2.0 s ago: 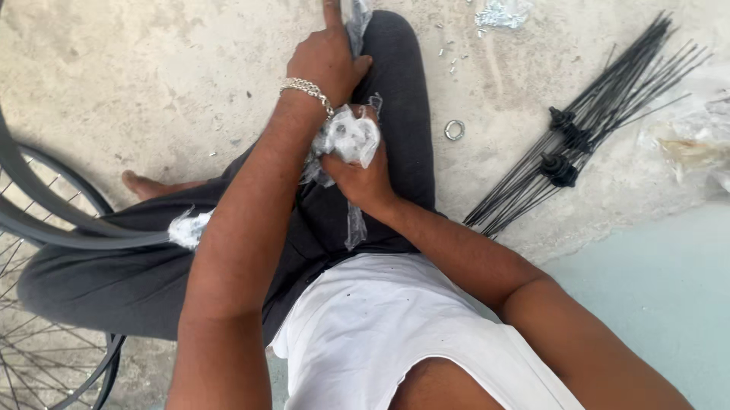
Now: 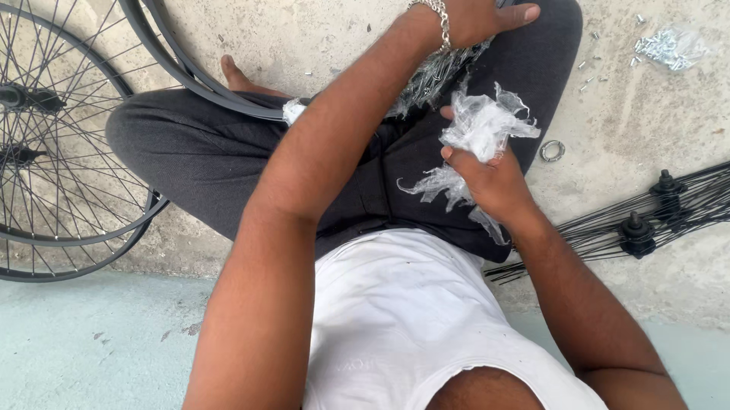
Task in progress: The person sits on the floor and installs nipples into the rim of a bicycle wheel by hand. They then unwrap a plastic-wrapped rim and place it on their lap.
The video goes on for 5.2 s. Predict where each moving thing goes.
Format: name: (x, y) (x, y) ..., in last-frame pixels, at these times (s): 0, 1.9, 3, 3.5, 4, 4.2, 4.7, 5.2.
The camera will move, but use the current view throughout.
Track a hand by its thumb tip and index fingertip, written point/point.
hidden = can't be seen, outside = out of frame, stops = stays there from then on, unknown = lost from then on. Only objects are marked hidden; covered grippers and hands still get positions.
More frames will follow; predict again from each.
pair of dark grey bicycle rims: (234, 102) (249, 108) (260, 120) (304, 124) (341, 126) (286, 114) (318, 122) (325, 124)
crumpled clear plastic wrap: (481, 128) (469, 127) (450, 149) (527, 176) (520, 139) (543, 73) (609, 64) (594, 68)
left hand: (533, 7)/(510, 1) (549, 32)/(531, 18) (541, 24)/(542, 11) unknown
right hand: (450, 154)/(450, 118) (435, 150)/(458, 119) (475, 156)/(465, 137) (498, 160)/(518, 145) (520, 160)/(531, 151) (553, 94)/(566, 74) (567, 90)/(585, 56) (544, 85)/(558, 60)

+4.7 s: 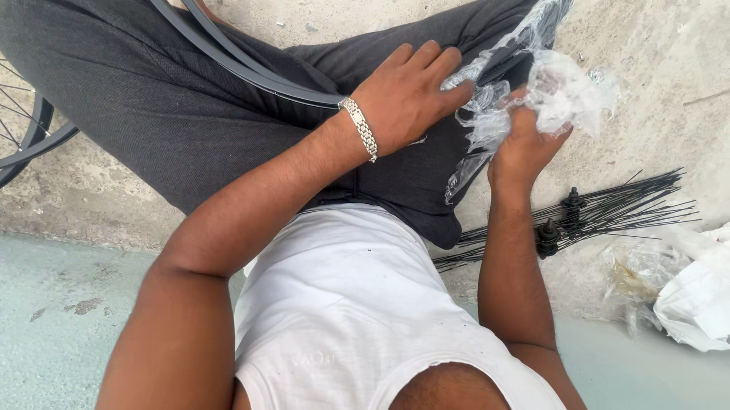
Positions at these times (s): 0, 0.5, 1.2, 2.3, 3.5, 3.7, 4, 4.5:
pair of dark grey bicycle rims: (279, 87) (288, 92) (273, 92) hidden (255, 68) (267, 75) (280, 74) (265, 70)
crumpled clear plastic wrap: (555, 93) (543, 94) (479, 104) (488, 130) (488, 72) (500, 64) stops
left hand: (446, 103)/(463, 83) (458, 122)/(463, 112) (507, 56)/(500, 15) unknown
right hand: (520, 109)/(538, 82) (502, 101)/(514, 81) (449, 108)/(463, 90) (467, 159)/(484, 161) (464, 95)/(479, 54) (460, 81)/(481, 63) (460, 74)/(475, 66) (458, 81)/(474, 58)

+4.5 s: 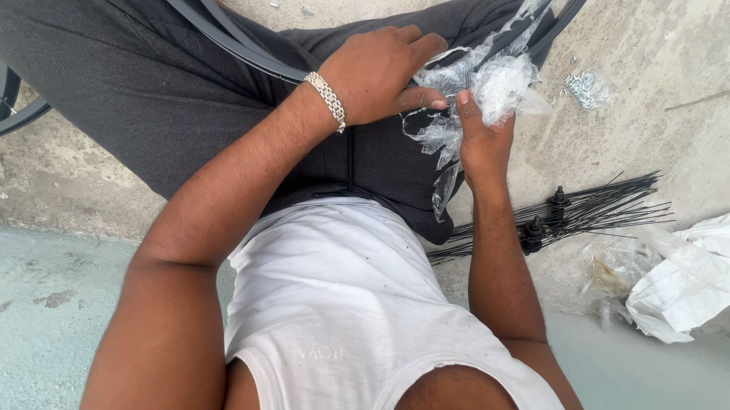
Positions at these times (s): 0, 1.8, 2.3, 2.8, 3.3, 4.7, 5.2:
pair of dark grey bicycle rims: (268, 64) hidden hidden (282, 63) (300, 70) (269, 41) (398, 66)
crumpled clear plastic wrap: (502, 87) (487, 167) (539, 143) (478, 68) (478, 99) (481, 112) (526, 88)
right hand: (460, 96)/(474, 76) (479, 184)/(479, 167) (487, 167)/(503, 156) (431, 80)/(444, 70) (429, 103)/(428, 85) (466, 97)/(467, 92) (503, 74)/(513, 62)

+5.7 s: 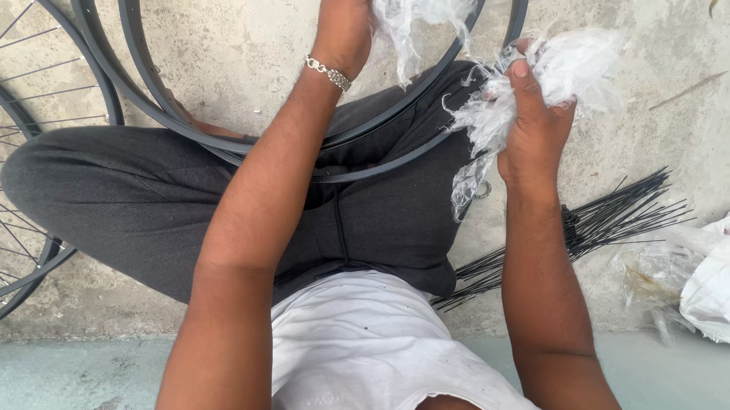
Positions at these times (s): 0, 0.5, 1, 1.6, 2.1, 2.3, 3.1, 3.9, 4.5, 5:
pair of dark grey bicycle rims: (348, 154) (348, 154) (348, 154) (348, 154) (348, 154) (348, 154) (334, 104) (435, 156) (292, 213) (321, 206)
crumpled clear plastic wrap: (553, 74) (559, 19) (496, 5) outside outside outside outside (589, 28) (573, 69) (648, 49)
right hand: (516, 67)/(528, 42) (541, 5)/(528, 2) outside outside outside outside outside (630, 8)/outside (632, 41)/(608, 41) (713, 33)/(697, 23)

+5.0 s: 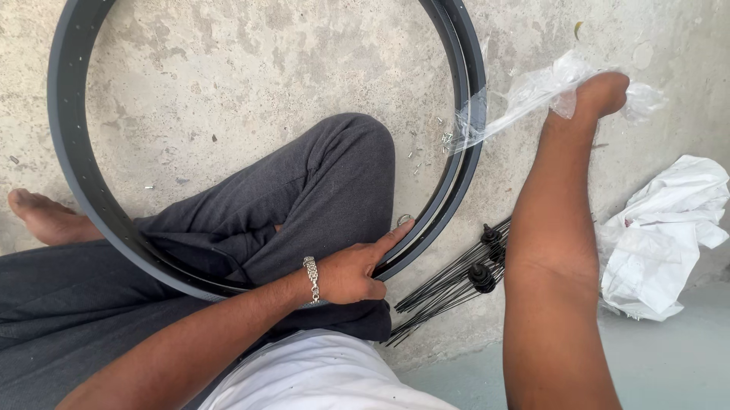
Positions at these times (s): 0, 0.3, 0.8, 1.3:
pair of dark grey bicycle rims: (228, 287) (241, 294) (248, 297) (242, 300)
crumpled clear plastic wrap: (559, 85) (657, 69) (511, 110) (555, 166)
left hand: (380, 293)/(406, 217) (375, 303)/(407, 230) (375, 312)/(406, 240) (369, 316)/(401, 241)
right hand: (613, 75)/(600, 62) (619, 46)/(601, 43) (480, 128)/(512, 138) (599, 138)/(578, 150)

